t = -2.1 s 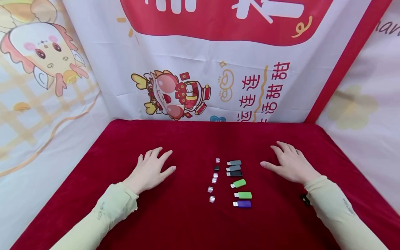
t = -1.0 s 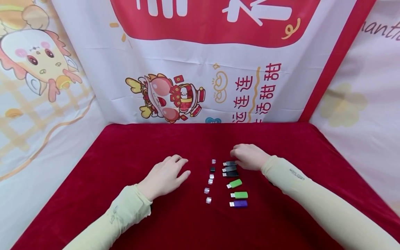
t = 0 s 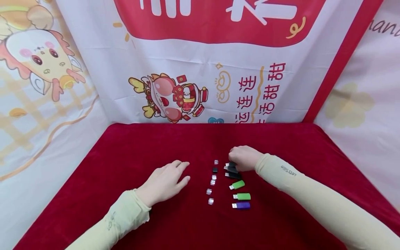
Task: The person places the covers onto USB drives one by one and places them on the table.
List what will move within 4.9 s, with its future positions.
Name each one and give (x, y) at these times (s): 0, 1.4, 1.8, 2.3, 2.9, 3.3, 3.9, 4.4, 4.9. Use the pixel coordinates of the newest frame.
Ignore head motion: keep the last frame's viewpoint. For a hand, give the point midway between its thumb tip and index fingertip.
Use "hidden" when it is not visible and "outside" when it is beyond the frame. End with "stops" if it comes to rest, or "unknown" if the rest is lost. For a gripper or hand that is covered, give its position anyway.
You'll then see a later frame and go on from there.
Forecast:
gray USB drive: (232, 165) (241, 151) (242, 150) (241, 151) (240, 152) (240, 152) (239, 152) (237, 152) (233, 154)
clear USB cap: (216, 162) (216, 162) (217, 162) (216, 161) hidden hidden (208, 155) (206, 152) (213, 154)
left hand: (186, 171) (208, 159) (214, 164) (214, 164) (214, 165) (213, 162) (206, 159) (205, 156) (211, 158)
right hand: (231, 166) (236, 155) (237, 154) (236, 155) (235, 156) (235, 155) (235, 156) (233, 157) (228, 159)

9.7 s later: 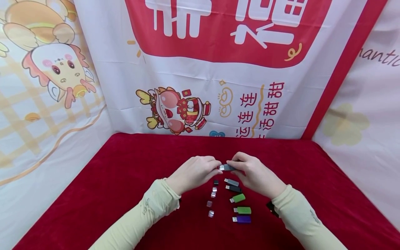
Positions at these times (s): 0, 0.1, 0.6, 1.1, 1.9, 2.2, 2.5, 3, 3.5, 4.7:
gray USB drive: (228, 167) (228, 167) (228, 167) (227, 167) (227, 166) (227, 165) (229, 165) (234, 165) (235, 172) (231, 173)
clear USB cap: (221, 167) (221, 167) (222, 167) (221, 167) (220, 165) (220, 165) (223, 165) (228, 165) (229, 172) (227, 173)
left hand: (218, 171) (218, 171) (218, 172) (218, 172) (217, 170) (217, 170) (209, 171) (201, 178) (200, 181) (198, 177)
right hand: (225, 169) (225, 169) (225, 169) (225, 168) (224, 169) (224, 169) (228, 168) (232, 168) (233, 174) (230, 175)

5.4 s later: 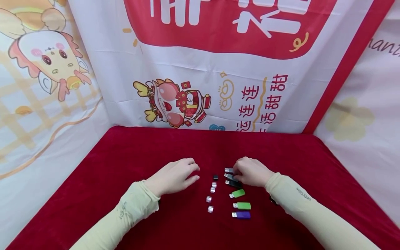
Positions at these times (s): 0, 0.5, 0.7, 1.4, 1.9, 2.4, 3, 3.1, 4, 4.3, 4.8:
gray USB drive: (231, 177) (230, 177) (229, 177) (228, 176) (229, 169) (231, 164) (238, 161) stops
left hand: (195, 175) (195, 178) (195, 179) (195, 180) (196, 181) (204, 176) (207, 175) (207, 175) (212, 178) stops
right hand: (230, 178) (229, 179) (230, 180) (227, 179) (225, 172) (226, 168) (233, 165) stops

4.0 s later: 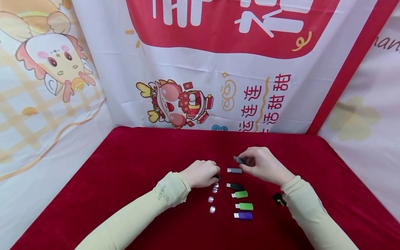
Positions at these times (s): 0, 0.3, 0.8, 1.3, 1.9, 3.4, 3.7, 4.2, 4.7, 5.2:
gray USB drive: (239, 160) (239, 161) (239, 161) (239, 160) (239, 160) (230, 165) (229, 167) stops
black USB cap: (217, 178) (218, 177) (219, 177) (219, 176) (215, 163) (216, 162) (217, 164) (218, 165) (219, 168) (219, 168)
left hand: (214, 178) (216, 179) (215, 179) (216, 178) (214, 167) (214, 165) (214, 167) (215, 168) (215, 170) (217, 171)
right hand: (235, 164) (235, 165) (235, 165) (235, 165) (235, 165) (225, 170) (224, 171) stops

